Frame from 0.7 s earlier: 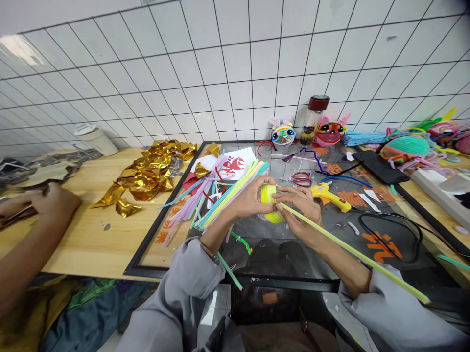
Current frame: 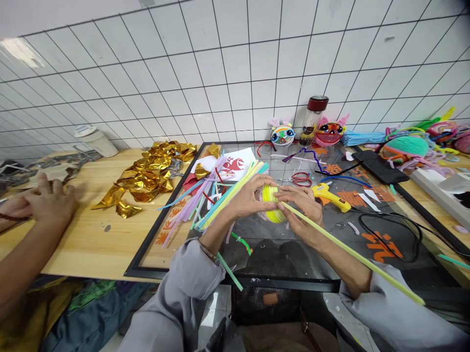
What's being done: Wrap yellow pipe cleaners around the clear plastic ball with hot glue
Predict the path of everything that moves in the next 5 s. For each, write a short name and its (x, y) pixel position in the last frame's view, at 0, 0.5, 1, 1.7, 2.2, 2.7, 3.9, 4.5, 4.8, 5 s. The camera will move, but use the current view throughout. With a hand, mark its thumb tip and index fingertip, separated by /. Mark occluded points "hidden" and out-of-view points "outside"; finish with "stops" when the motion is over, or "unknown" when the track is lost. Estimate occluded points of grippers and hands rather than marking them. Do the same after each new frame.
pale yellow pipe cleaner: (350, 251) (343, 248) (345, 245) (351, 246) (353, 246) (352, 247) (341, 250) (287, 198) (321, 237) (354, 244)
left hand: (279, 207)/(276, 188) (279, 204)/(279, 187) (279, 203)/(279, 190) (276, 208)/(278, 184) (276, 209)/(277, 189) (277, 209)/(277, 190) (281, 222)/(282, 190) (280, 215)/(277, 188) (281, 222)/(283, 190) (281, 225)/(285, 192)
right hand: (279, 204)/(276, 202) (281, 203)/(278, 200) (281, 203)/(277, 203) (280, 205)/(276, 206) (281, 206)/(276, 206) (280, 206)/(276, 206) (283, 203)/(279, 202) (292, 193)/(291, 188) (283, 202)/(281, 191) (288, 200)/(282, 197)

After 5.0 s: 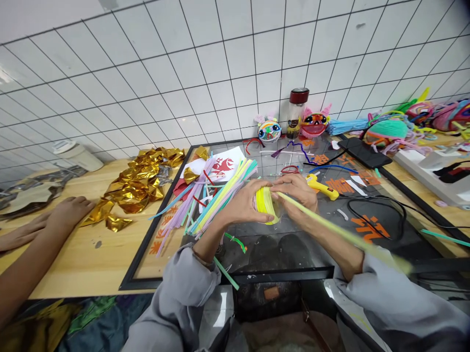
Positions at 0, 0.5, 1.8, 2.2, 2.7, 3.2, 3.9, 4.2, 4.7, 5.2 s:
clear plastic ball wrapped in yellow: (267, 204) (266, 203) (264, 197) (261, 194) (263, 198) stops
pale yellow pipe cleaner: (339, 230) (337, 194) (276, 180) (284, 177) (296, 187) (287, 194) (293, 191) (294, 190) (302, 182) (299, 191)
yellow hot glue gun: (319, 186) (319, 186) (312, 182) (301, 168) (294, 174) (298, 173) (301, 171) (296, 172) stops
left hand: (272, 220)/(273, 187) (269, 216)/(269, 186) (264, 202)/(261, 182) (263, 199)/(261, 179) (263, 202)/(264, 182) (263, 202)/(263, 179) (265, 204)/(264, 183) (270, 206)/(265, 183) stops
right hand: (274, 194)/(269, 193) (275, 188)/(272, 190) (312, 187)/(318, 186) (301, 177)/(308, 171) (294, 183)/(301, 178) (297, 181)/(305, 178) (300, 179)/(309, 177) (296, 182)/(306, 175) stops

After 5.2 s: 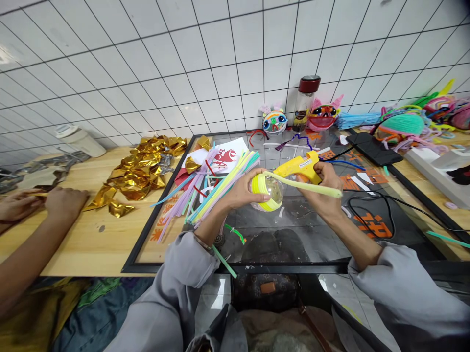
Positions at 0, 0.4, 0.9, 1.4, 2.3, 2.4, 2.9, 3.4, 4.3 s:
yellow hot glue gun: (300, 167) (300, 167) (300, 168) (300, 168) (301, 167) (301, 167) (301, 167) (300, 168) (316, 185)
right hand: (298, 178)/(309, 170) (298, 179)/(308, 173) (298, 178)/(310, 173) (299, 179)/(310, 173) (300, 178)/(311, 173) (300, 177)/(312, 172) (302, 178)/(312, 173) (302, 181)/(310, 175) (320, 188)/(325, 186)

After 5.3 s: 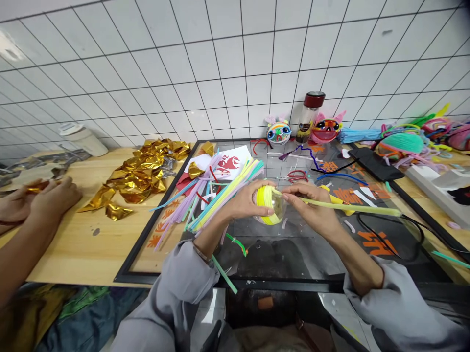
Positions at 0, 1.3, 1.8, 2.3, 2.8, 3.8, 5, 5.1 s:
pale yellow pipe cleaner: (335, 205) (324, 233) (328, 235) (328, 236) (327, 236) (327, 235) (325, 224) (325, 224)
left hand: (275, 214)/(275, 188) (274, 221)/(273, 189) (273, 221)/(275, 192) (274, 222)/(273, 197) (274, 223)/(272, 192) (273, 222)/(272, 197) (277, 217)/(275, 193) (277, 216)/(275, 195)
right hand: (283, 195)/(280, 197) (280, 204)/(275, 207) (279, 205)/(275, 208) (280, 206)/(276, 209) (279, 206)/(276, 210) (279, 206)/(276, 210) (280, 200)/(276, 202) (280, 199)/(276, 202)

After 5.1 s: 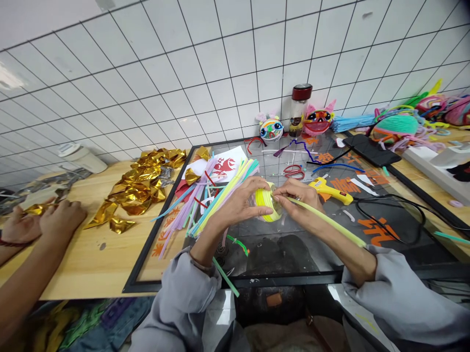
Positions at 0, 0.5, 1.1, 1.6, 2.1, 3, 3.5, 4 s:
pale yellow pipe cleaner: (322, 216) (321, 217) (319, 229) (303, 243) (308, 245) (310, 241) (311, 238) (308, 194)
left hand: (273, 213)/(270, 192) (275, 226)/(274, 187) (273, 220)/(270, 190) (272, 220)/(270, 191) (273, 222)/(272, 193) (272, 222)/(272, 193) (274, 221)/(273, 192) (274, 212)/(268, 187)
right hand: (275, 196)/(271, 199) (276, 197)/(272, 200) (276, 196)/(272, 189) (280, 187)/(269, 192) (280, 190)/(266, 188) (282, 183)/(271, 192) (284, 186)/(266, 184) (285, 184)/(265, 184)

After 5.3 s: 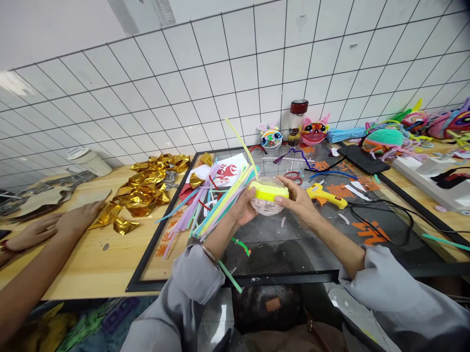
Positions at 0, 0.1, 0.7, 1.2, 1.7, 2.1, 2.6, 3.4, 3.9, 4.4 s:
clear plastic ball wrapped in yellow: (268, 197) (267, 196) (260, 190) (261, 193) (262, 195) (264, 192) (267, 200) (266, 203) stops
pale yellow pipe cleaner: (245, 149) (241, 150) (231, 158) (233, 157) (230, 154) (257, 158) (302, 203) (306, 216) (305, 221) (303, 228)
left hand: (257, 188)/(269, 180) (257, 186)/(269, 181) (241, 175)/(263, 176) (245, 177)/(265, 180) (246, 179)/(265, 177) (261, 196)/(254, 177) (273, 212)/(267, 185) (272, 217)/(270, 189) stops
right hand: (274, 198)/(274, 177) (274, 198)/(276, 176) (274, 211)/(280, 175) (272, 214)/(274, 179) (277, 206)/(277, 179) (273, 206)/(272, 180) (279, 201)/(274, 184) (282, 203)/(274, 202) (276, 206)/(269, 206) (275, 208)/(268, 210)

